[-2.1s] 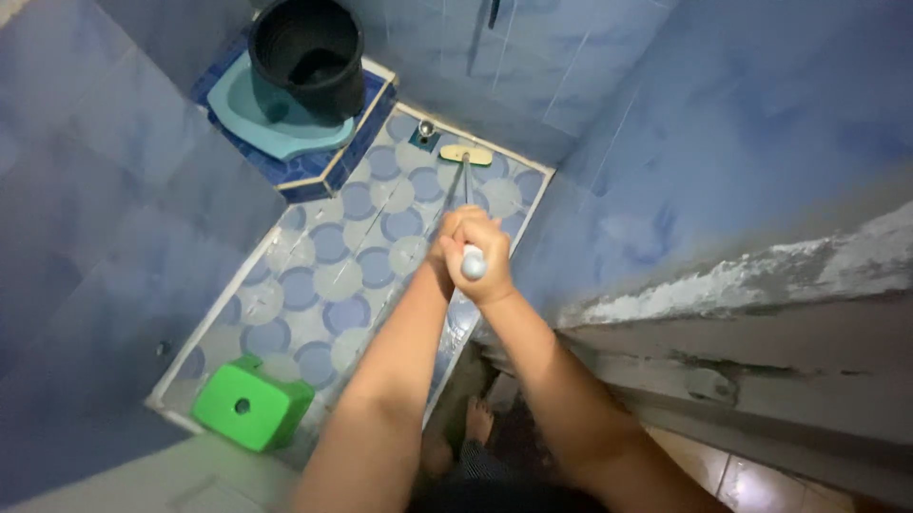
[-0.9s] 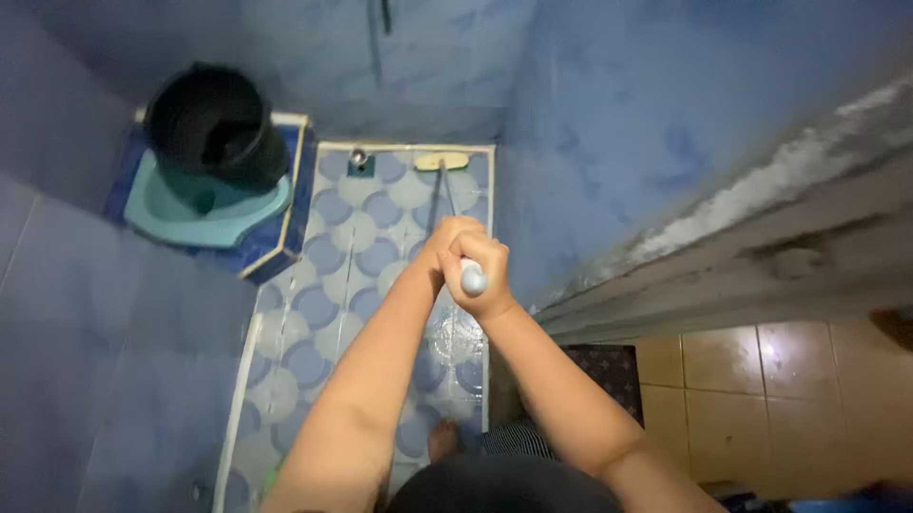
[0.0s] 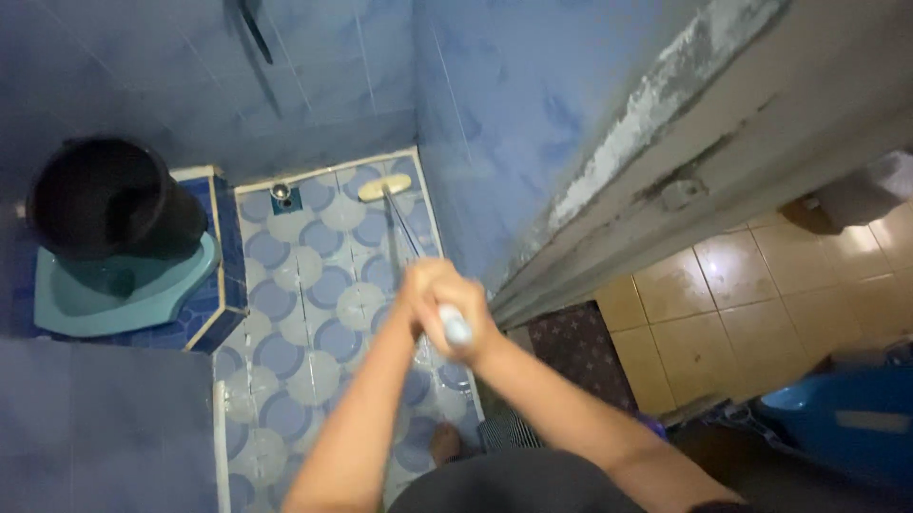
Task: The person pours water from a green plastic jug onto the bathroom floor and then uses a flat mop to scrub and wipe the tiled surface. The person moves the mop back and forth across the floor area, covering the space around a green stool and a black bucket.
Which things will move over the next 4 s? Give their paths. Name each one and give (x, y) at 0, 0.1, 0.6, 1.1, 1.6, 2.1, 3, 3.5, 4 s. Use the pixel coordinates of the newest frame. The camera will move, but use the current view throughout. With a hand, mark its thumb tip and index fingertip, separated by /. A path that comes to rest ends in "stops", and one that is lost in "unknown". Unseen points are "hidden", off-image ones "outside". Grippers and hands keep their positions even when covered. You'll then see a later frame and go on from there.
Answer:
long-handled flat mop with yellow head: (404, 228) (407, 225) (399, 195) (411, 238) (402, 246) (403, 249) (385, 248) (360, 260) (338, 260)
left hand: (452, 274)/(439, 283) (457, 278)/(450, 293) (450, 257)/(447, 261) (474, 295)/(473, 307) (489, 285)/(486, 307) (492, 287)/(486, 299) (471, 278)/(455, 281) (458, 271)/(438, 282) (411, 258)/(400, 266)
right hand: (405, 293)/(426, 313) (414, 300)/(432, 320) (421, 266)/(436, 280) (431, 323)/(447, 340) (432, 311)/(448, 335) (429, 312)/(454, 338) (419, 326)/(455, 345) (407, 331)/(448, 345) (344, 294)/(382, 311)

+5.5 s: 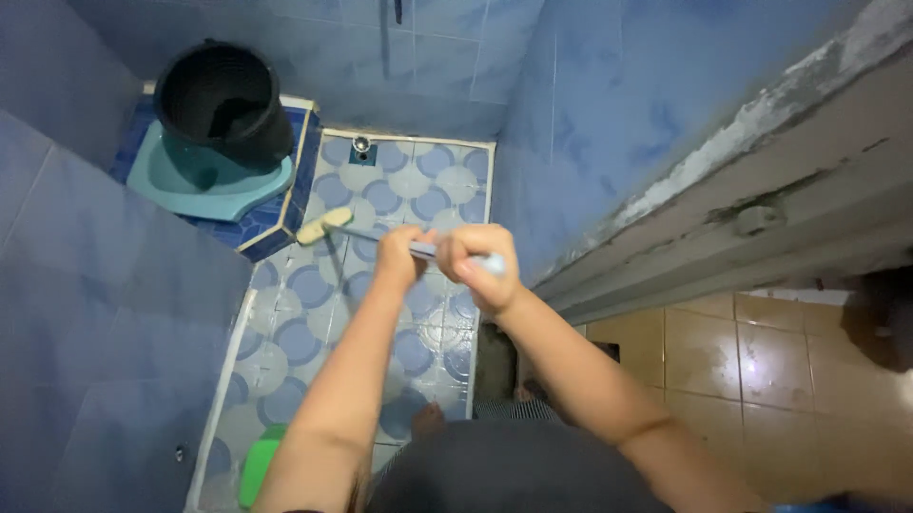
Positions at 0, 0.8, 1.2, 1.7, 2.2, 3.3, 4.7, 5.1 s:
long-handled flat mop with yellow head: (364, 235) (450, 391) (433, 441) (398, 445) (365, 485) outside outside outside
left hand: (437, 242)/(424, 256) (487, 351)/(485, 349) (489, 369)/(483, 383) (472, 378)/(462, 383) (451, 412)/(425, 413) (480, 470)/(486, 471) (546, 459)/(552, 473) (590, 436)/(598, 447)
right hand: (453, 268)/(469, 284) (560, 506)/(583, 478) outside/(591, 500) outside/(562, 512) outside outside outside outside

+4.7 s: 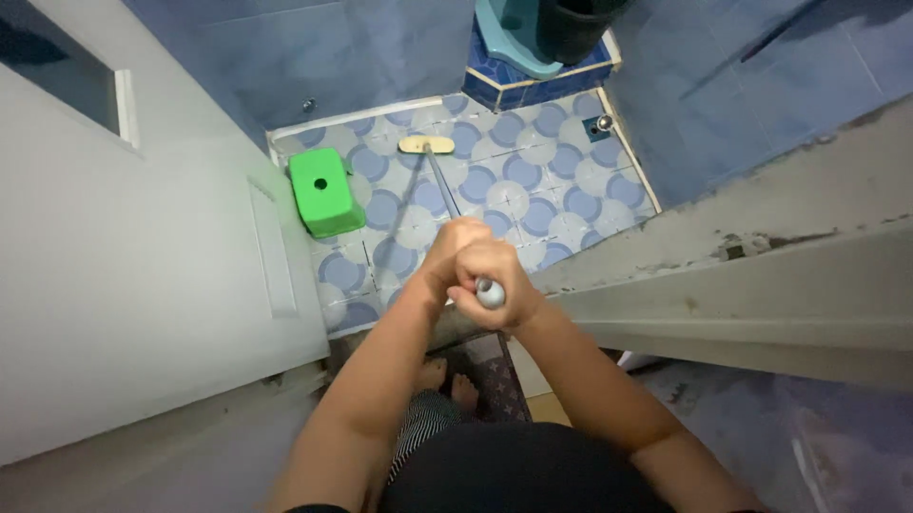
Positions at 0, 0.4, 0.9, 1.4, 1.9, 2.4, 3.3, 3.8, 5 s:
long-handled flat mop with yellow head: (444, 187) (478, 215) (490, 226) (504, 218) (518, 166) (546, 156) (559, 172) (550, 182) (598, 153)
left hand: (494, 245)/(483, 258) (531, 271)/(523, 284) (537, 297)/(528, 299) (546, 284)/(542, 295) (534, 249)/(521, 253) (560, 227)/(555, 230) (557, 240)/(540, 246) (536, 249)/(536, 259) (572, 217)/(559, 220)
right hand: (449, 288)/(482, 298) (484, 315)/(518, 327) (502, 341)/(543, 346) (498, 329)/(538, 343) (496, 265)/(526, 278) (521, 223)/(546, 241) (523, 237)/(539, 254) (519, 252)/(535, 268) (558, 177)/(560, 206)

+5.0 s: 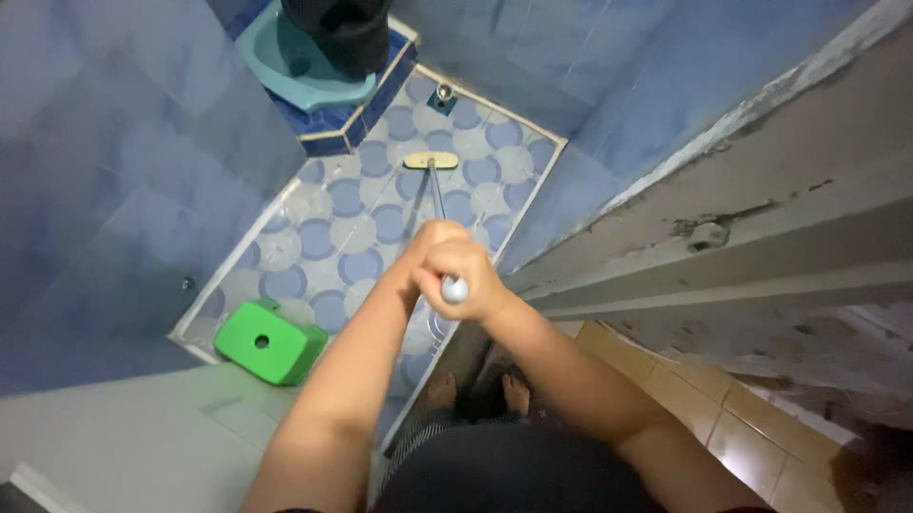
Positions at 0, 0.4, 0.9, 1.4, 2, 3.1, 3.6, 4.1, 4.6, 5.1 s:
long-handled flat mop with yellow head: (437, 195) (463, 237) (491, 212) (518, 211) (529, 214) (473, 255) (477, 312) (520, 371) (517, 417) (544, 478)
left hand: (466, 241)/(458, 254) (491, 294)/(482, 305) (515, 241)/(512, 251) (518, 279)/(502, 262) (471, 235)/(513, 262) (507, 300)/(493, 294) (554, 329)/(535, 334) (597, 371)/(571, 361) (595, 373)/(591, 387) (610, 412)/(600, 411)
right hand: (413, 273)/(438, 289) (439, 326)/(469, 345) (468, 262)/(486, 293) (465, 291)/(494, 307) (457, 297)/(486, 311) (413, 369)/(462, 367) (512, 410)/(550, 414) (617, 484)/(635, 476) (657, 492)/(666, 492) outside

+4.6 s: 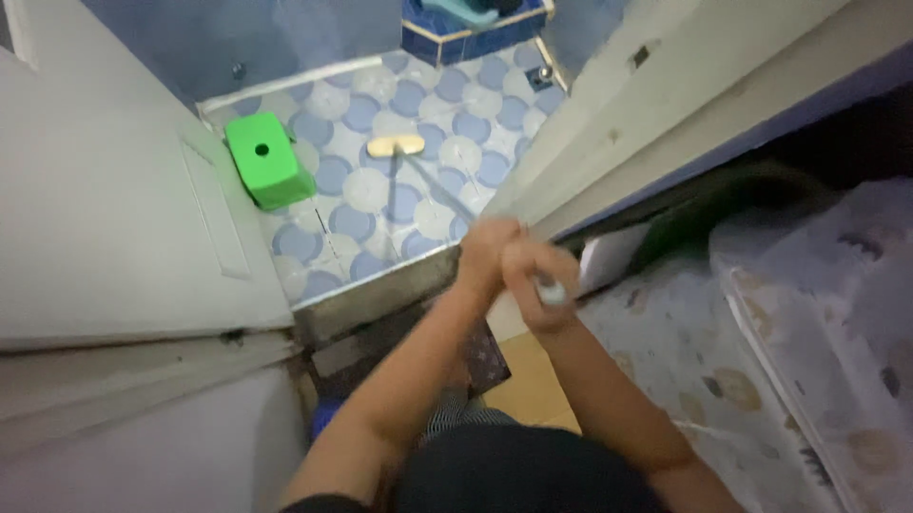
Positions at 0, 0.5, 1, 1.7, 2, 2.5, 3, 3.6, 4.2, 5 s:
long-handled flat mop with yellow head: (439, 187) (431, 214) (430, 285) (449, 373) (437, 371) (429, 397) (387, 398) (369, 425) (332, 396) (359, 440)
left hand: (524, 237)/(513, 246) (514, 262)/(508, 258) (513, 305)/(500, 302) (528, 367)/(511, 386) (507, 357)/(496, 373) (515, 382)/(496, 395) (461, 370)/(449, 398) (438, 408)/(414, 431) (402, 394)/(384, 415) (445, 436)/(423, 448)
right hand: (514, 266)/(520, 280) (499, 325)/(532, 337) (503, 418)/(528, 432) outside outside outside outside outside outside outside

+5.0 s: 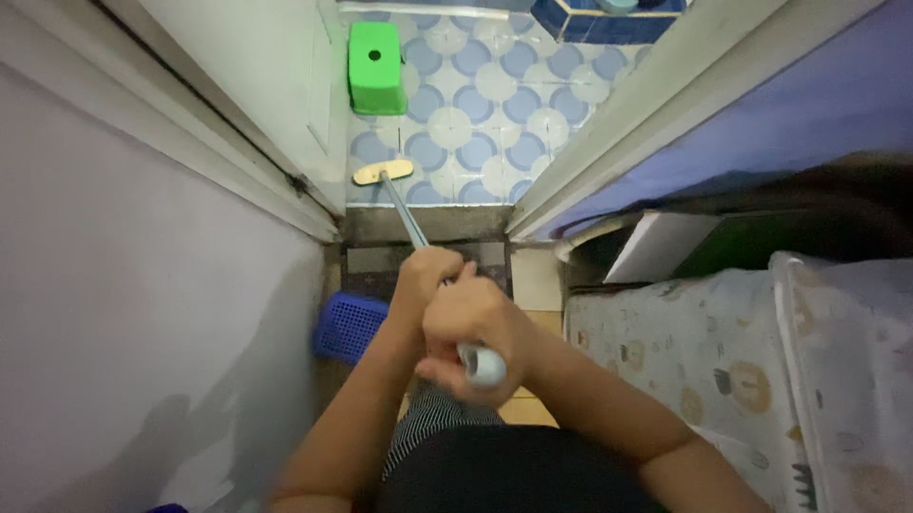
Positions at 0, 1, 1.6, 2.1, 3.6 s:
long-handled flat mop with yellow head: (407, 217) (402, 196) (409, 192) (439, 184) (517, 208)
left hand: (468, 277)/(445, 286) (459, 252)/(442, 259) (475, 248)/(458, 251) (501, 236)/(489, 242) (533, 292)/(529, 256)
right hand: (409, 362)/(455, 360) (423, 315)/(462, 317) (440, 306)/(475, 310) (466, 285)/(503, 295) (512, 301)/(538, 313)

